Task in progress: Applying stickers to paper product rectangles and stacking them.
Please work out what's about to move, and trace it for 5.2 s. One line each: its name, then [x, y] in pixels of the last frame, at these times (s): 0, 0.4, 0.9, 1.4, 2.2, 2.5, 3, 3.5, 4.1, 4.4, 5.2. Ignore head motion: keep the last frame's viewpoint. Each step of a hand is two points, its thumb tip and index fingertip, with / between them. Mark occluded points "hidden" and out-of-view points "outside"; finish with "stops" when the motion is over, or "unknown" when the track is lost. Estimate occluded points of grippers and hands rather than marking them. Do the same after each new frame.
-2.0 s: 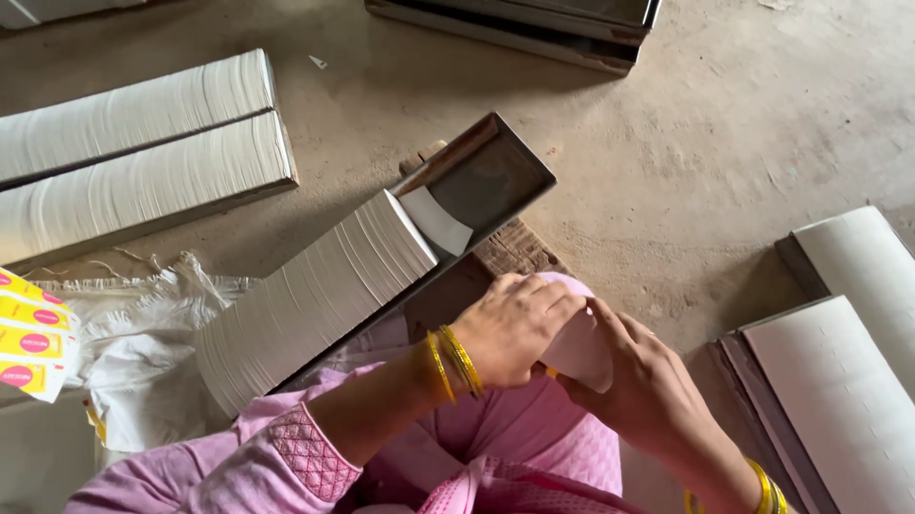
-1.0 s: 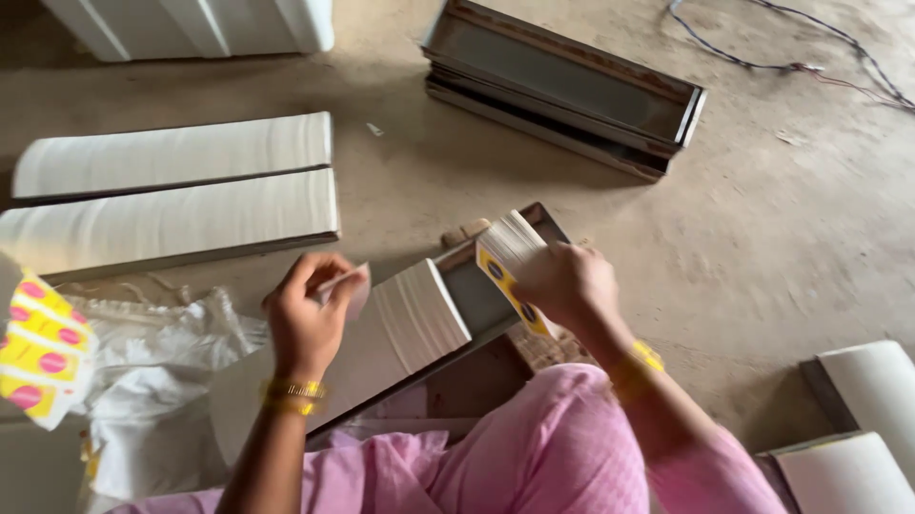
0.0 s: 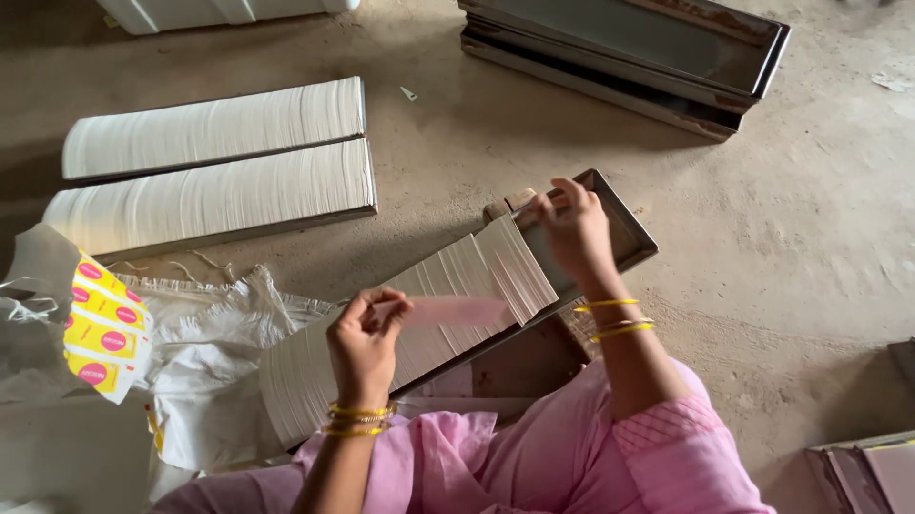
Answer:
single yellow-printed paper blank: [443, 310] [558, 216] [500, 239] hidden hidden hidden hidden hidden hidden hidden hidden
left hand: [412, 300]/[400, 291] [542, 264]/[537, 265] [507, 291]/[488, 265] [522, 329]/[493, 268] [539, 312]/[516, 257] [554, 308]/[524, 245] [551, 305]/[518, 241] [543, 315]/[517, 251] [557, 305]/[536, 243] [523, 295]/[485, 245] [366, 388]/[367, 344]
right hand: [531, 204]/[550, 188] [585, 194]/[554, 205] [514, 231]/[527, 244] [519, 236]/[525, 242] [521, 230]/[524, 235] [524, 225]/[529, 241] [522, 247]/[517, 252] [513, 262]/[504, 231] [533, 246]/[514, 232] [509, 250]/[502, 238] [518, 263]/[510, 232]

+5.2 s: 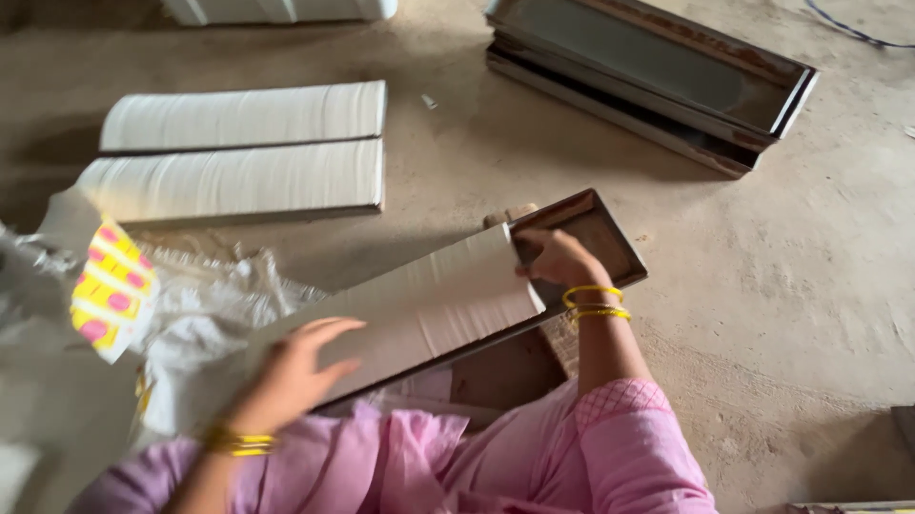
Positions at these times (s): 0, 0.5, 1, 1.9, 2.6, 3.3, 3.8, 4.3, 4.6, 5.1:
bunch of yellow-printed paper blanks: hidden outside outside outside outside outside outside outside outside [229, 509]
left hand: [351, 368]/[357, 326] outside outside outside outside outside outside outside outside outside/[218, 475]

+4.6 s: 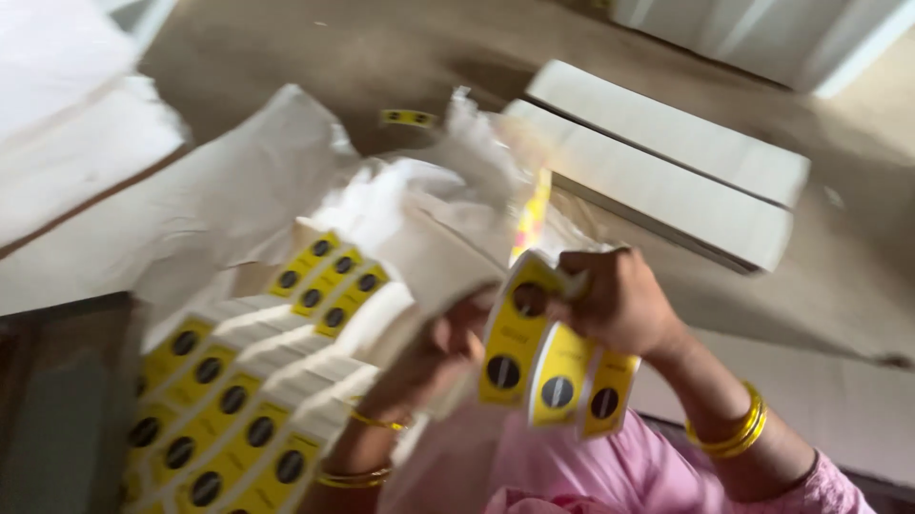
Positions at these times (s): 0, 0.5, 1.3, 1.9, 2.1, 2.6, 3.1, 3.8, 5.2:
bunch of yellow-printed paper blanks: [555, 350] outside outside outside outside outside outside outside outside
left hand: [479, 345]/[481, 297] [714, 501]/[711, 467] outside outside outside outside [671, 476]/[653, 447] outside outside
right hand: [548, 302]/[565, 271] outside/[804, 503] outside outside outside outside outside outside outside

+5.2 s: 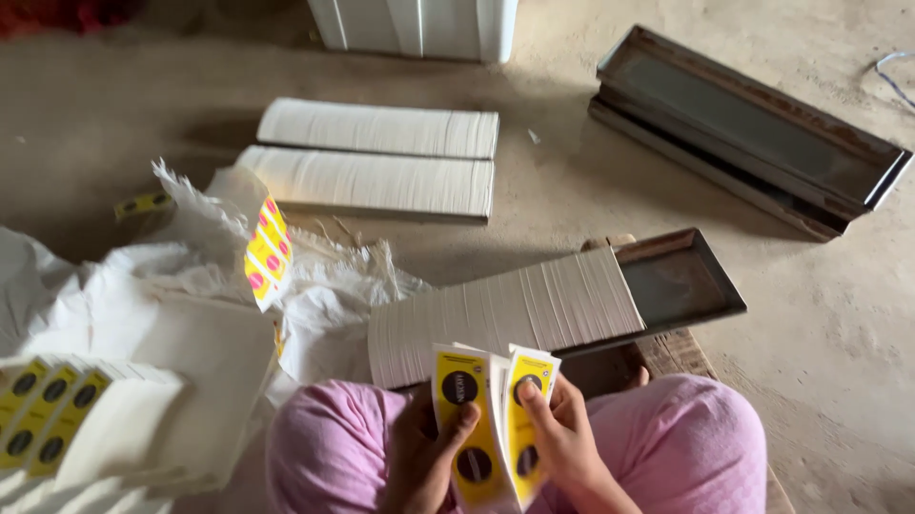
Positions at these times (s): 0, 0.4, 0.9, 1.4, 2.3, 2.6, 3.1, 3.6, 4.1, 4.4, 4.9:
bunch of yellow-printed paper blanks: [493, 425] [480, 440] [458, 460] [346, 384] [336, 465] [320, 456] [327, 466] [344, 458] [338, 456] [336, 479] [329, 463]
left hand: [471, 407]/[470, 375] [455, 420]/[462, 400] [430, 439]/[445, 428] [333, 376]/[354, 362] [351, 511]/[308, 410] [323, 485]/[305, 423] [232, 513]/[254, 453] [292, 482]/[293, 446] [310, 427]/[293, 405] [317, 440]/[285, 405] [306, 460]/[281, 420]
right hand: [526, 387]/[512, 383] [515, 390]/[495, 394] [508, 396]/[482, 399] [560, 376]/[549, 374] [400, 484]/[414, 358] [327, 509]/[315, 401] [336, 507]/[320, 419] outside/[325, 424] [347, 459]/[337, 391] [354, 421]/[314, 392] [331, 509]/[321, 409]

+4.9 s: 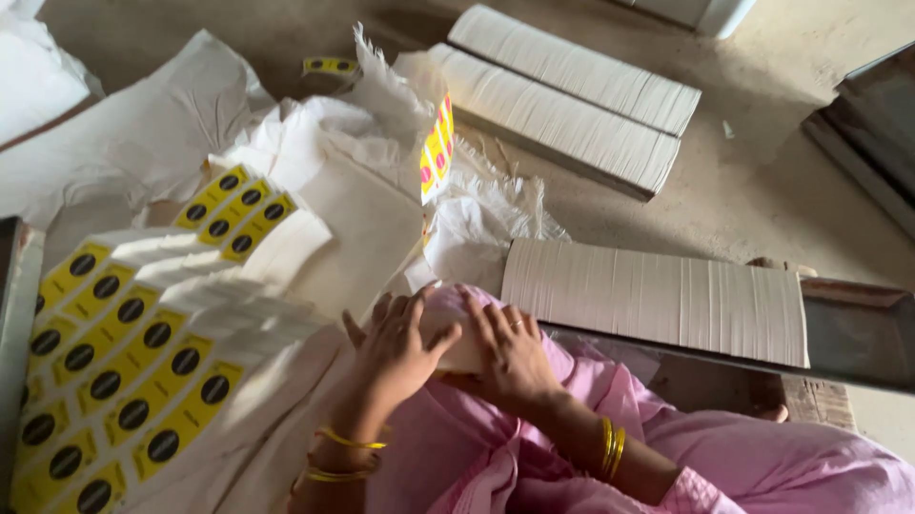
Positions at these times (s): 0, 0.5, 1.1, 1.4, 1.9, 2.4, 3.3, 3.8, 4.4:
bunch of yellow-printed paper blanks: [457, 347] [441, 333] [439, 335] [460, 344] [450, 335] [737, 264] [825, 302] [835, 301] [836, 305]
left hand: [439, 336]/[424, 294] [411, 352]/[412, 287] [351, 327]/[390, 287] [418, 309]/[405, 255] [417, 355]/[434, 301] [687, 255]/[759, 230] [859, 294]/[873, 233] [848, 351]/[858, 283] [862, 339]/[848, 269]
right hand: [447, 385]/[466, 298] [432, 369]/[451, 294] [434, 371]/[458, 300] [436, 372]/[455, 307] [449, 364]/[465, 295] [732, 304]/[768, 258] [843, 274]/[835, 295] [854, 279]/[839, 295] [854, 282]/[835, 287]

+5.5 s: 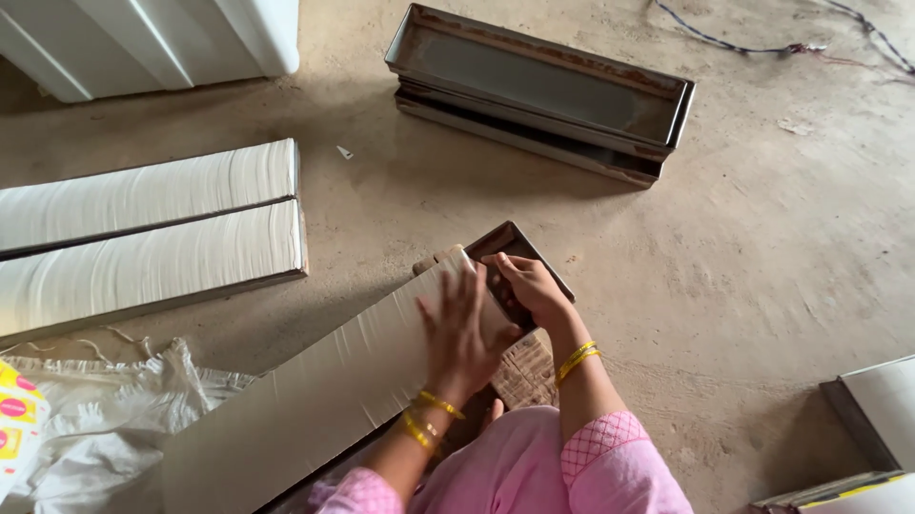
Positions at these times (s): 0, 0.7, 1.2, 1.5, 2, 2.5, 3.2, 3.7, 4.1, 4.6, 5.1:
left hand: [516, 328]/[471, 266] [499, 339]/[484, 286] [498, 351]/[499, 301] [496, 351]/[491, 300] [491, 357]/[462, 296] [496, 353]/[490, 296] [215, 452]/[189, 429] outside outside outside outside
right hand: [497, 255]/[480, 261] [486, 264]/[477, 266] [481, 266]/[474, 260] [481, 277]/[480, 261] [480, 280]/[480, 263] [481, 272]/[474, 266] [503, 264]/[494, 258] [356, 311]/[353, 298] outside outside outside

